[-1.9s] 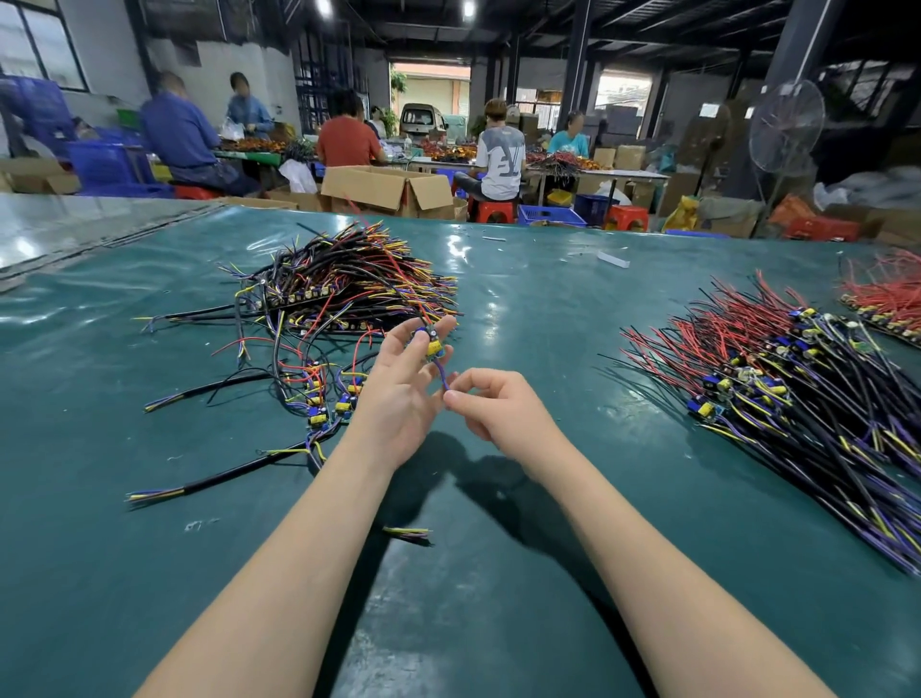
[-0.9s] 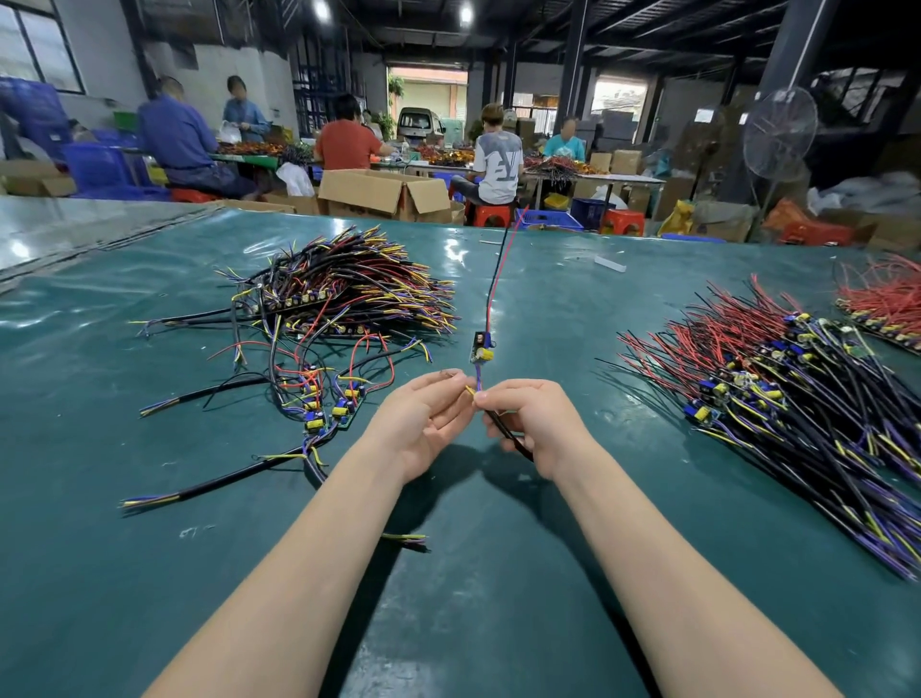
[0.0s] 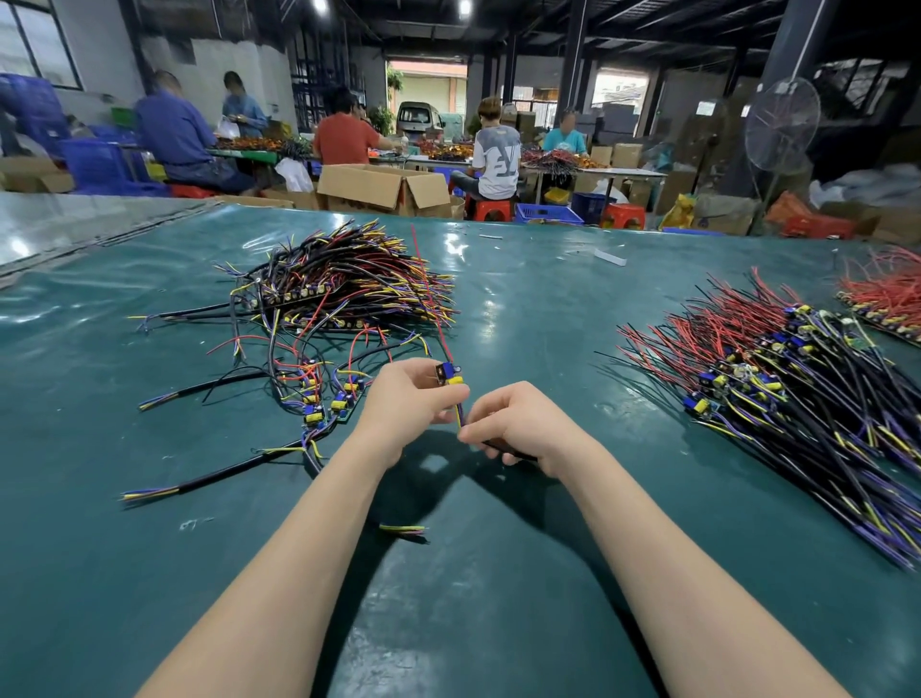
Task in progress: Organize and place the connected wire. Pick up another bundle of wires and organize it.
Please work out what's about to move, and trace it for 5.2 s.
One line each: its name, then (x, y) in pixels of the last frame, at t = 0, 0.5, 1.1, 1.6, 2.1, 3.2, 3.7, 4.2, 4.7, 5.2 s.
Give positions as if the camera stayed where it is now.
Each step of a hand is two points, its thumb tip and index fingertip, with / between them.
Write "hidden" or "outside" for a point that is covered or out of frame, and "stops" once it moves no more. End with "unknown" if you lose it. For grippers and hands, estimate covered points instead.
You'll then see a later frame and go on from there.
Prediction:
wire assembly with blue and yellow circuit board: (449, 376) (434, 375) (426, 392) (422, 388) (425, 393) (424, 382) (432, 387) (424, 396) (456, 338) (441, 339)
left hand: (464, 391)/(462, 380) (456, 391)/(450, 381) (461, 394)/(442, 391) (460, 400)/(453, 390) (452, 419)/(448, 393) (451, 388)/(437, 372) (456, 392)/(444, 378) (447, 414)/(434, 388) (465, 363)/(465, 357) (456, 355)/(470, 375)
right hand: (458, 439)/(467, 435) (463, 414)/(467, 414) (462, 410)/(464, 420) (454, 414)/(466, 425) (467, 414)/(477, 427) (465, 409)/(460, 409) (465, 414)/(466, 425) (458, 415)/(459, 430) (471, 376)/(478, 391) (453, 380)/(455, 394)

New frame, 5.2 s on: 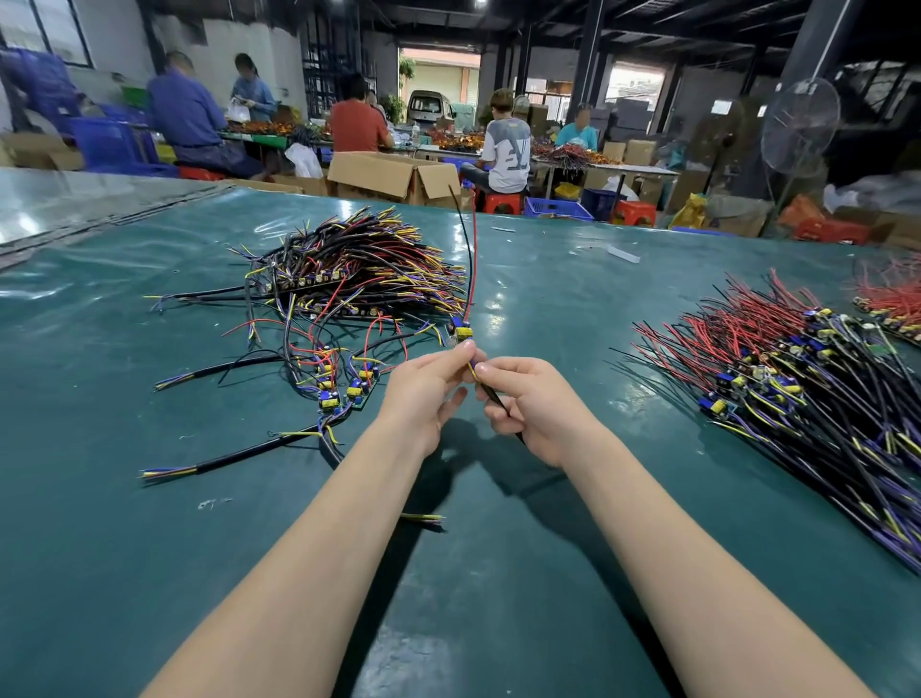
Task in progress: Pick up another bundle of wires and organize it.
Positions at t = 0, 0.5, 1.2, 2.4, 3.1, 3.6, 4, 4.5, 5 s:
wire assembly with blue and yellow circuit board: (460, 328) (450, 317) (407, 321) (515, 385) (522, 388) (517, 363) (514, 366) (531, 353) (532, 352)
left hand: (474, 345)/(489, 365) (461, 335)/(466, 343) (416, 331)/(429, 342) (493, 390)/(496, 417) (511, 386)/(491, 413) (494, 383)/(499, 407) (492, 374)/(498, 401) (512, 380)/(529, 389) (515, 402)/(528, 411)
right hand: (471, 370)/(473, 383) (462, 370)/(455, 375) (440, 413)/(428, 427) (500, 356)/(497, 370) (505, 362)/(504, 377) (490, 365)/(497, 368) (496, 360)/(501, 362) (507, 355)/(515, 367) (504, 359)/(507, 378)

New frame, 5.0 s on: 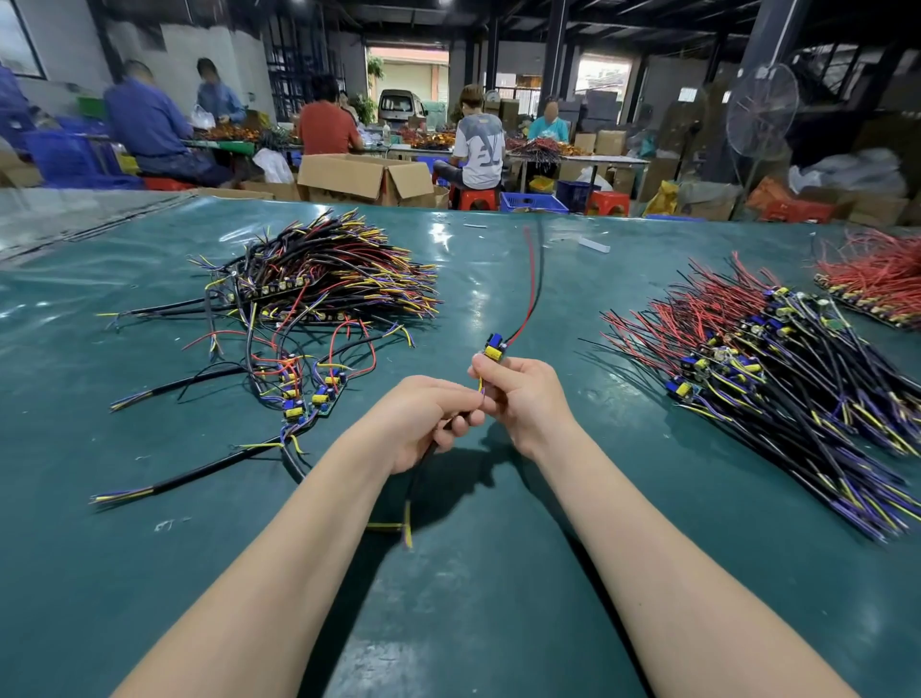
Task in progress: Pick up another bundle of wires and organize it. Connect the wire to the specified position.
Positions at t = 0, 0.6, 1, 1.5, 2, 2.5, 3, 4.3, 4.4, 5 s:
wire assembly with blue and yellow circuit board: (495, 348) (498, 348) (499, 355) (485, 358) (495, 345) (505, 334) (505, 336) (529, 336) (542, 331) (571, 322)
left hand: (481, 399)/(493, 408) (473, 381)/(482, 398) (475, 389)/(481, 403) (465, 372)/(460, 412) (482, 371)/(490, 393) (482, 373)/(494, 383) (486, 371)/(494, 392) (491, 400)/(505, 411) (494, 408)/(511, 419) (501, 433)/(504, 444)
right hand: (469, 357)/(472, 376) (469, 356)/(470, 371) (472, 364)/(487, 372) (458, 362)/(480, 380) (472, 348)/(490, 369) (479, 341)/(473, 364) (476, 346)/(481, 369) (503, 339)/(501, 358) (517, 335)/(514, 353) (545, 326)/(541, 344)

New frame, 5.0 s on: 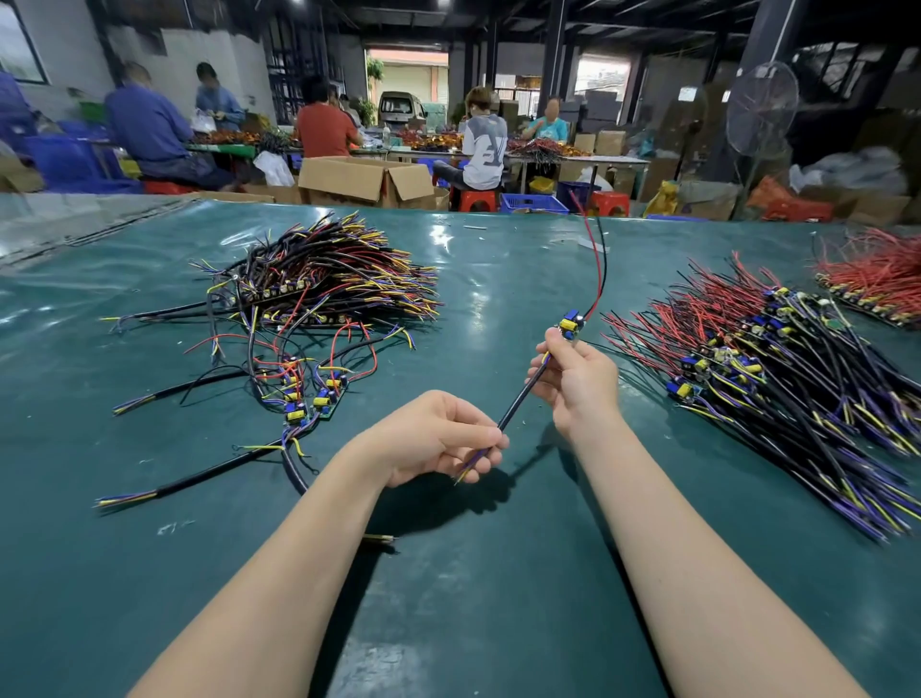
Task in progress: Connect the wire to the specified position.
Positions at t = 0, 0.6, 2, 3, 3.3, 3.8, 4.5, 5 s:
wire assembly with blue and yellow circuit board: (571, 325) (601, 333) (592, 318) (526, 328) (518, 332) (558, 319) (576, 319) (589, 320)
left hand: (502, 437)/(506, 447) (495, 436)/(501, 443) (476, 430)/(475, 449) (492, 380)/(509, 404) (495, 386)/(499, 421) (496, 384)/(501, 418) (509, 427)/(522, 442) (510, 436)/(522, 452)
right hand: (546, 329)/(542, 347) (571, 334)/(568, 349) (561, 322)/(558, 339) (498, 338)/(498, 359) (495, 345)/(495, 367) (530, 321)/(525, 341) (550, 321)/(545, 341) (563, 320)/(559, 335)

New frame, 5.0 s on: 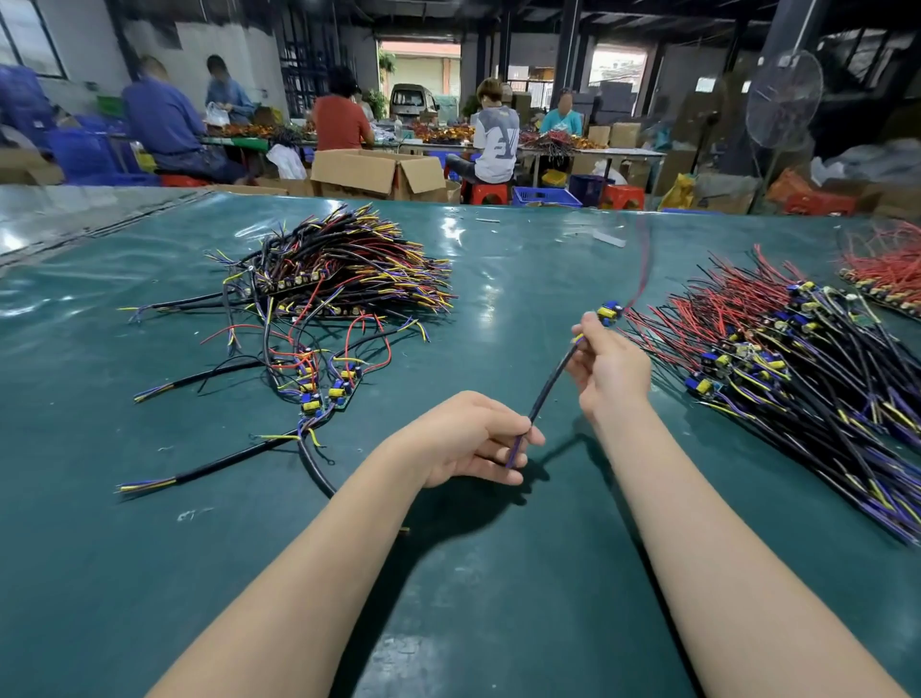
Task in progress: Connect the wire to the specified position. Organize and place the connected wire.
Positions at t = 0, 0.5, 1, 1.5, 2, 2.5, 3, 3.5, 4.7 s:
wire assembly with blue and yellow circuit board: (609, 312) (632, 327) (628, 325) (630, 336) (634, 338) (622, 335) (579, 326) (566, 323) (566, 322)
left hand: (526, 430)/(538, 446) (527, 407)/(544, 426) (528, 445)/(535, 460) (530, 472)/(535, 488) (514, 438)/(496, 480) (534, 421)/(525, 454) (516, 380)/(507, 415) (509, 393)/(522, 419) (551, 442)/(529, 478)
right hand: (581, 313)/(576, 328) (600, 322)/(598, 333) (598, 322)/(592, 336) (601, 330)/(593, 342) (606, 329)/(599, 341) (591, 328)/(580, 342) (549, 326)/(540, 345) (538, 325)/(531, 345) (543, 328)/(535, 350)

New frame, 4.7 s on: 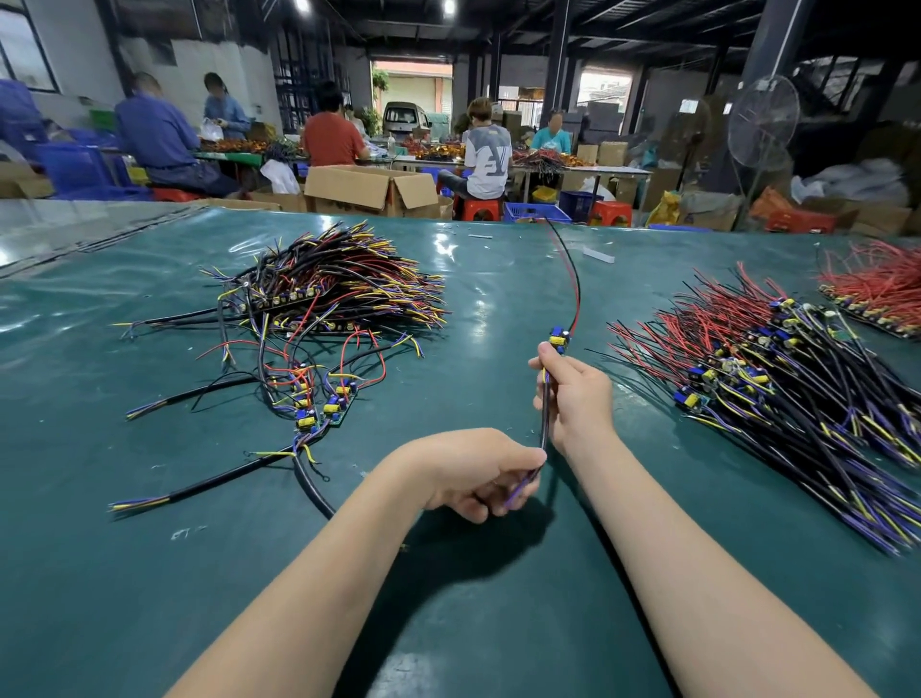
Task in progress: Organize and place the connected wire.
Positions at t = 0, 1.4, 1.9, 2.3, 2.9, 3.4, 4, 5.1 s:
wire assembly with blue and yellow circuit board: (558, 338) (451, 399) (443, 393) (446, 388) (456, 398) (477, 380) (445, 395) (452, 420)
left hand: (545, 456)/(524, 492) (432, 364)/(436, 373) (423, 363)/(427, 368) (403, 356)/(412, 363) (340, 347)/(348, 349) (452, 365)/(462, 369) (415, 372)/(424, 375) (332, 355)/(333, 358)
right hand: (536, 343)/(529, 365) (426, 413)/(436, 374) (431, 398)/(426, 377) (431, 384)/(437, 384) (443, 392)/(451, 398) (467, 375)/(469, 379) (433, 391)/(439, 387) (441, 414)/(448, 410)

